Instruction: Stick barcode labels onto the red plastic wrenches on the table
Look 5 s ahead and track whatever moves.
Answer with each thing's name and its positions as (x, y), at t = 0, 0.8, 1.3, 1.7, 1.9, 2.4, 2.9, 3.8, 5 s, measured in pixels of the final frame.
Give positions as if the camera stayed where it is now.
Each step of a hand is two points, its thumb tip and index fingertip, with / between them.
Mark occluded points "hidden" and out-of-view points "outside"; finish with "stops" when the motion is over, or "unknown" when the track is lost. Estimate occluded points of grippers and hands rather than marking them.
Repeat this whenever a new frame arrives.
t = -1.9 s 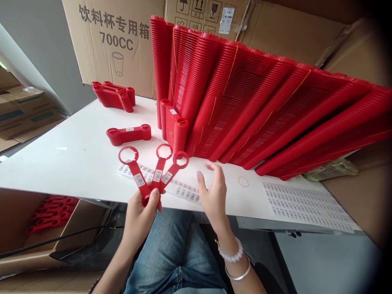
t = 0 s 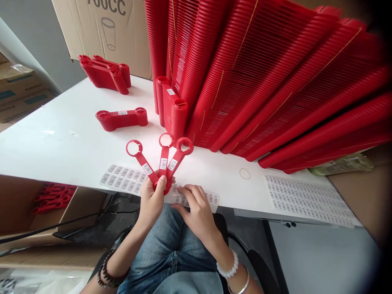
bunch of red plastic wrenches: (161, 166) (158, 169) (158, 169) (158, 168) (159, 168) (161, 167) (173, 162) (166, 173) (162, 171)
narrow strip of barcode labels: (159, 187) (149, 195) (151, 195) (150, 194) (145, 175) stops
small barcode sticker: (173, 164) (170, 168) (170, 167) (170, 166) (171, 165) (173, 164) (186, 165) (172, 171) (167, 168)
small barcode sticker: hidden hidden hidden hidden hidden hidden (231, 143) (197, 150) (178, 178)
small barcode sticker: hidden hidden hidden hidden hidden hidden (243, 139) (207, 139) (190, 163)
small barcode sticker: hidden hidden hidden (184, 187) (190, 194) (204, 211) (275, 137) (232, 124) hidden
left hand: (164, 173)/(169, 177) (161, 178)/(166, 180) (163, 177)/(167, 179) (163, 175)/(168, 178) (164, 175)/(170, 179) (166, 175)/(170, 183) (175, 172)/(176, 180) (174, 186)/(173, 197) (169, 182)/(171, 193)
right hand: (173, 202)/(175, 189) (175, 197)/(170, 199) (177, 205)/(171, 211) (183, 202)/(183, 191) (190, 210)/(186, 205) (192, 214)/(200, 218) (221, 160)/(274, 136) (203, 163)/(230, 128) (186, 172)/(188, 151)

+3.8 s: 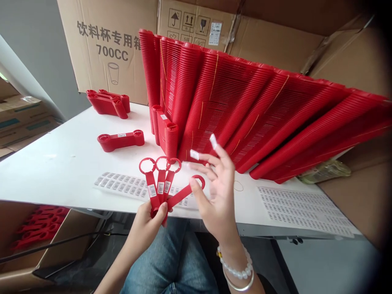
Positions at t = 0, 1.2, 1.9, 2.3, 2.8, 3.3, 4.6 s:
bunch of red plastic wrenches: (162, 189) (157, 187) (175, 198) (157, 189) (157, 188) (159, 189) (149, 185)
small barcode sticker: (186, 165) (172, 192) hidden hidden hidden hidden hidden
small barcode sticker: (194, 154) (183, 177) (210, 147) (176, 191) (172, 193) (179, 192) hidden
small barcode sticker: (213, 141) hidden (219, 144) (193, 161) (186, 169) (195, 158) (167, 190)
left hand: (169, 201)/(169, 213) (164, 198)/(166, 209) (173, 211)/(170, 221) (163, 200)/(165, 210) (163, 200)/(166, 210) (165, 202)/(167, 214) (155, 196)/(159, 207)
right hand: (193, 176)/(212, 145) (179, 186)/(180, 166) (199, 169)/(211, 150) (183, 184)/(195, 164) (178, 187)/(186, 175) (177, 184)/(195, 159) (171, 184)/(172, 188)

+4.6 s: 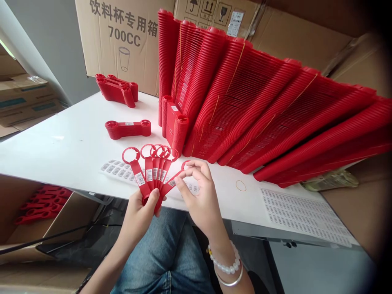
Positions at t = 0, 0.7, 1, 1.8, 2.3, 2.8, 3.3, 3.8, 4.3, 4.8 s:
bunch of red plastic wrenches: (154, 176) (155, 177) (154, 177) (163, 166) (157, 178) (156, 179) (157, 179) (165, 157) (156, 193) (160, 202)
narrow strip of barcode labels: (147, 177) (147, 177) (147, 177) (147, 177) (139, 192) (138, 194) (139, 195) (169, 178) stops
small barcode sticker: (173, 183) (173, 183) (173, 183) (177, 170) (171, 181) (171, 181) (172, 181) (179, 161) (176, 196) hidden
small barcode sticker: hidden hidden hidden hidden hidden hidden hidden (225, 176) (210, 161) (192, 153)
small barcode sticker: hidden hidden hidden hidden hidden hidden (200, 199) (260, 178) (240, 156) (227, 147)
left hand: (159, 187)/(162, 199) (160, 190)/(163, 200) (159, 189)/(163, 200) (166, 174)/(168, 181) (159, 188)/(161, 198) (159, 188)/(161, 202) (159, 189)/(160, 202) (169, 168)/(171, 176) (160, 205)/(160, 219) (164, 208)/(166, 215)
right hand: (177, 177)/(177, 181) (178, 175)/(178, 181) (179, 173)/(182, 166) (184, 195)/(183, 187) (185, 210)/(181, 208) (192, 216)/(186, 223) (193, 215)/(196, 203) (225, 198)/(257, 182) (201, 179)/(236, 160) (195, 178)/(226, 156)

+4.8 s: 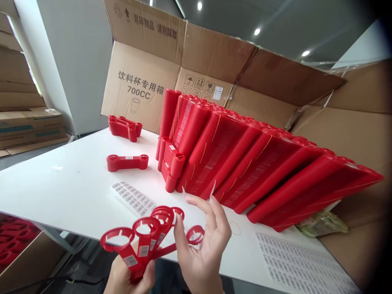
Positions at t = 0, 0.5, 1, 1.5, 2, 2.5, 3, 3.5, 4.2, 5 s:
bunch of red plastic wrenches: (146, 247) (130, 218) (138, 220) (141, 213) (140, 213) (140, 213) (138, 216) (133, 211) (134, 213) (148, 220)
small barcode sticker: (184, 192) (189, 187) (188, 185) (157, 215) (154, 217) (155, 216) (154, 218) (150, 212) (152, 214) hidden
small barcode sticker: (213, 188) (204, 176) (196, 178) (174, 181) (168, 186) (169, 187) (173, 178) (152, 222) (157, 221) (166, 230)
left hand: (150, 256)/(151, 266) (141, 233)/(137, 253) (147, 236)/(144, 253) (145, 228)/(143, 241) (142, 227)/(139, 246) (142, 228)/(139, 248) (142, 230)/(138, 252) (137, 224)/(136, 244) (138, 227)/(134, 252) (149, 238)/(149, 261)
right hand: (186, 218)/(210, 197) (187, 201)/(203, 180) (186, 199)/(194, 183) (162, 207)/(175, 187) (160, 207)/(171, 193) (163, 205)/(171, 198) (158, 207)/(170, 185) (157, 217)/(159, 224) (162, 214)/(165, 219) (193, 198)/(197, 185)

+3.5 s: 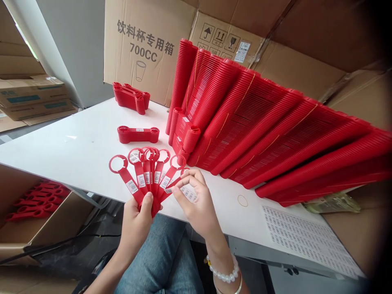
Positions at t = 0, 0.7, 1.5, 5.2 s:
bunch of red plastic wrenches: (149, 180) (151, 182) (164, 189) (138, 130)
small barcode sticker: (168, 190) (172, 190) (180, 198) hidden
left hand: (154, 191)/(154, 207) (155, 194)/(153, 213) (165, 203)/(166, 220) (139, 135)/(137, 133)
right hand: (173, 187)/(176, 193) (177, 184)/(179, 189) (209, 172)/(213, 159) unknown

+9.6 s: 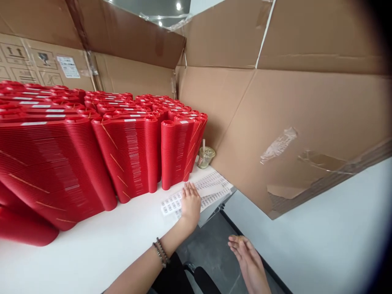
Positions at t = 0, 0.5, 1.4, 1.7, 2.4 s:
narrow strip of barcode labels: (191, 197) (197, 189) (180, 200) (180, 200) hidden
thin rubber band: (177, 215) (196, 212) (41, 254) outside hidden
left hand: (191, 194)/(194, 182) (193, 201)/(197, 182) (33, 238)/(41, 244) outside unknown
right hand: (239, 240)/(235, 239) (202, 210)/(199, 215) (64, 249)/(72, 255) outside unknown

